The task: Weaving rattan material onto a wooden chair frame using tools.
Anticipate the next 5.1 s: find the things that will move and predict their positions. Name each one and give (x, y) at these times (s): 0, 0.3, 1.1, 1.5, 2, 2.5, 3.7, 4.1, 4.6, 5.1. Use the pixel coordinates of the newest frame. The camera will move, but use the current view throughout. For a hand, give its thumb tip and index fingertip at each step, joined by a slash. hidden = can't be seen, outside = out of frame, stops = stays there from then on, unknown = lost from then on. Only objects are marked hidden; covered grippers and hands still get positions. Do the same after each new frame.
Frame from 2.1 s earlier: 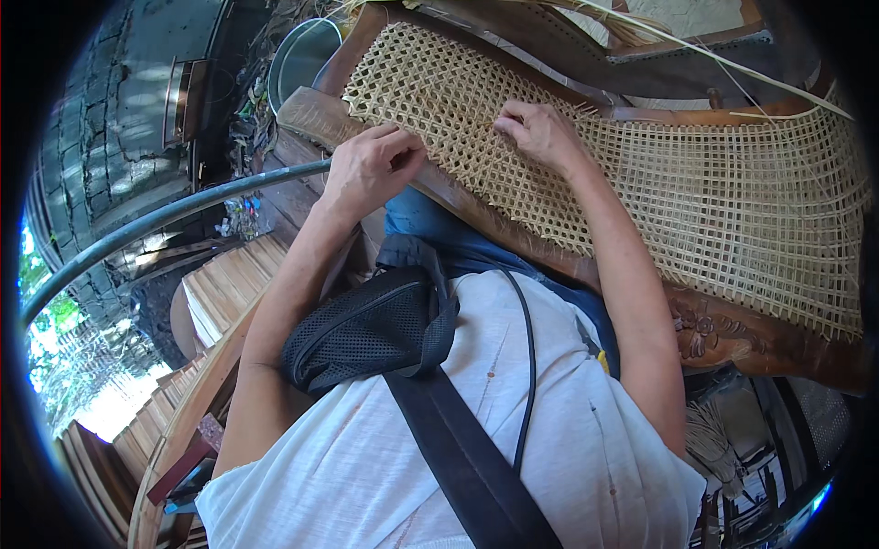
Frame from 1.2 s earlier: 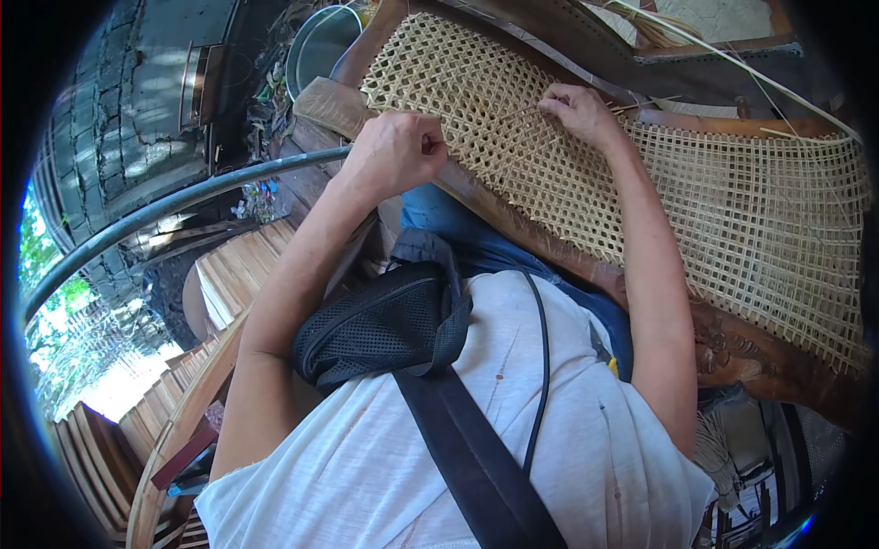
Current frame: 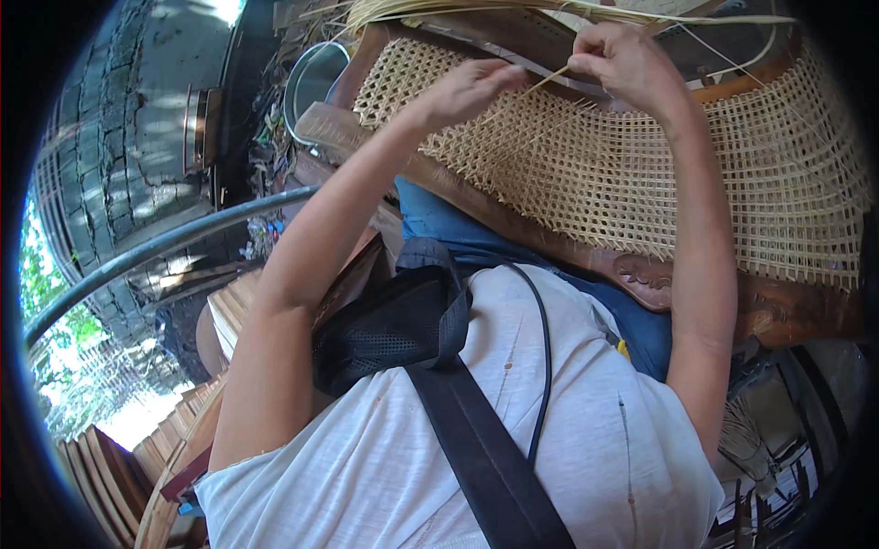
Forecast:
thin rattan strand: (547, 80) (534, 70) (432, 14) (476, 19) (437, 148) (452, 147) (502, 103) (493, 110) (500, 119) (544, 87)
curved metal weaving tool: hidden (640, 109) (528, 117) (528, 144) (529, 168) (497, 126) (525, 106) (502, 109) (535, 93) (570, 77)
left hand: (515, 69)/(514, 86) outside outside (434, 66)/(453, 81) (467, 107)/(463, 107) (468, 112)/(457, 114) (503, 95)/(490, 101) (482, 105)/(471, 110) (489, 113)/(478, 113) (531, 90)/(522, 93)
right hand: (570, 59)/(587, 65) (621, 53)/(611, 54) (508, 105)/(509, 108) (560, 143)/(570, 98) (528, 165)/(529, 144) (513, 125)/(512, 125) (532, 103)/(540, 109) (518, 114)/(515, 116) (511, 115)/(520, 110) (559, 86)/(574, 91)

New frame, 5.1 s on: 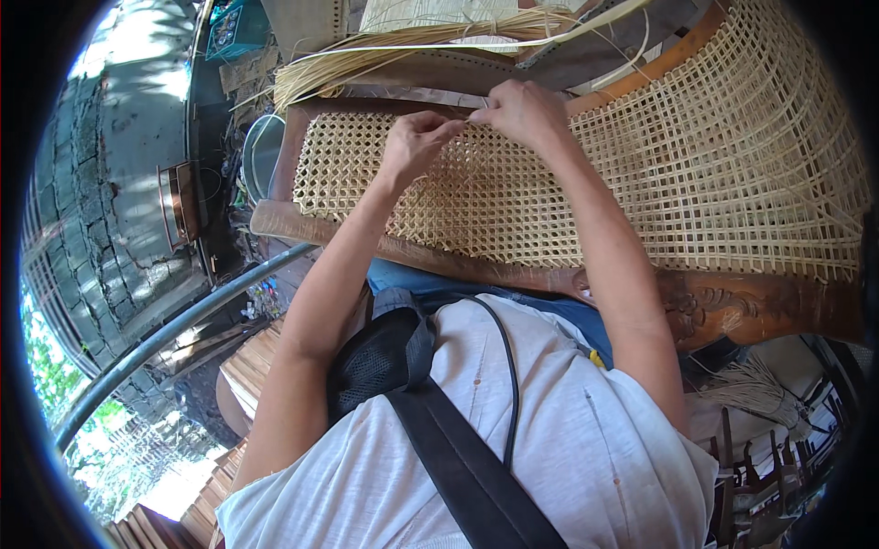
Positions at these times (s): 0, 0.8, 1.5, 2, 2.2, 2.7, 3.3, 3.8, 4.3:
thin rattan strand: (466, 122) (439, 157) (422, 151) (483, 120) (465, 127) (433, 166) (441, 67) (417, 149) (435, 148)
curved metal weaving tool: (489, 104) (466, 125) (449, 142) (513, 91) (484, 107) (449, 147) (465, 159) (479, 169) (451, 147)
left hand: (453, 130)/(447, 133) (431, 156)/(417, 154) (401, 154)/(400, 159) (412, 179)/(410, 177) (414, 183)/(410, 182) (413, 183)/(409, 185) (416, 76)/(431, 97) (417, 148)/(413, 150) (427, 146)/(418, 148)
right hand: (478, 118)/(497, 117) (461, 145)/(459, 145) (452, 152)/(458, 140) (529, 92)/(524, 89) (506, 120)/(493, 114) (457, 138)/(460, 138) (510, 117)/(519, 104) (480, 177)/(480, 159) (465, 145)/(461, 145)

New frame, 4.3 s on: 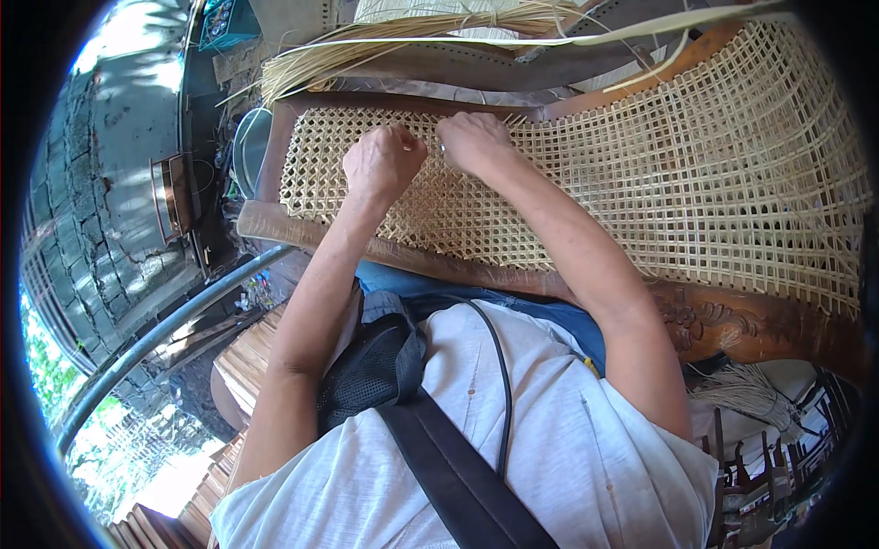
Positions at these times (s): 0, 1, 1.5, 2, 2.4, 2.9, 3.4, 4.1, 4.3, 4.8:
thin rattan strand: (427, 145) (466, 113) (440, 137) (451, 134) (477, 107) (443, 128) (488, 112) (465, 122) (468, 126) (459, 129)
curved metal weaving tool: (444, 144) (488, 98) (476, 98) (466, 98) hidden hidden hidden hidden hidden hidden
left hand: (418, 144)/(409, 146) (456, 116)/(448, 129) (432, 134)/(422, 140) (442, 142)/(434, 140) (469, 109)/(457, 120) (440, 128)/(424, 128) (459, 134)/(451, 128) (457, 118)/(445, 125) (454, 118)/(438, 123) (453, 119)/(439, 116)
right hand: (459, 143)/(454, 143) (481, 110)/(501, 109) (461, 131)/(458, 127) (480, 125)/(487, 115) (484, 103)/(503, 104) (461, 126)/(458, 118) (507, 100)/(525, 93) (482, 131)/(487, 122) (485, 135)/(484, 131) (474, 128)/(476, 129)

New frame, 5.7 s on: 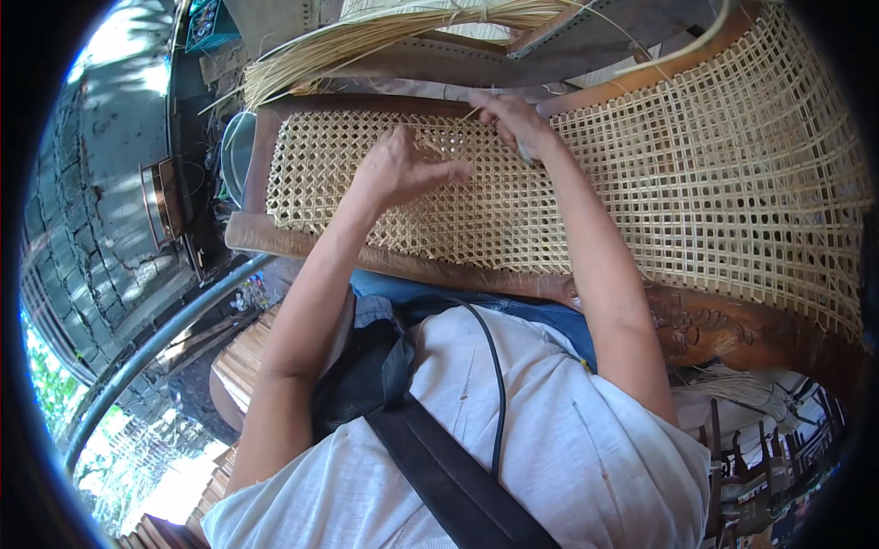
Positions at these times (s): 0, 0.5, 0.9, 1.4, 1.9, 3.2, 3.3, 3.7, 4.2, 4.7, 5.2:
thin rattan strand: (470, 114) (459, 122) (492, 102) (492, 95) (488, 108) (517, 73) (507, 74) (380, 136) hidden hidden hidden
curved metal weaving tool: (525, 151) (567, 118) (599, 95) (589, 119) (580, 281) (490, 74) (484, 68) (296, 168) (212, 257) (402, 196) (335, 180)
yellow-handled scissors: (584, 364) (584, 364) (584, 364) (584, 364) (584, 364) (524, 154) (520, 154) (560, 301) (578, 373) (592, 373) (592, 373)
left hand: (451, 166)/(412, 139) (427, 155)/(421, 153) (432, 159)/(425, 157) (488, 205)/(474, 171) (574, 316)/(561, 316) (489, 101)/(479, 97) (488, 97)/(479, 96) (306, 197)/(298, 203) (240, 270)/(250, 269) (412, 206)/(413, 212) (334, 203)/(341, 188)
right hand: (478, 98)/(477, 104) (475, 115)/(478, 112) (536, 78)/(534, 76) (539, 64)/(532, 55) (582, 366)/(600, 338) (494, 140)/(499, 134) (491, 138)/(495, 128) (551, 320)/(561, 301) (578, 381)/(581, 351) (468, 199)/(460, 187) (481, 121)/(477, 114)

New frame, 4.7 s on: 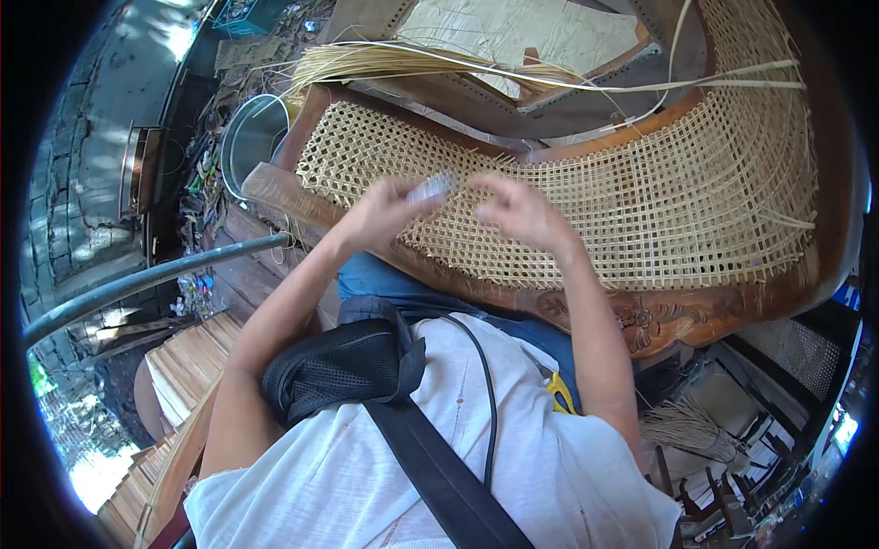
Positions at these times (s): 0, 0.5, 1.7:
curved metal weaving tool: (427, 189) (372, 161) (385, 173)
left hand: (437, 198)/(430, 208) (365, 180)/(375, 169) (374, 191)/(379, 172)
right hand: (480, 206)/(471, 198) (483, 160)/(480, 154) (487, 159)/(484, 151)

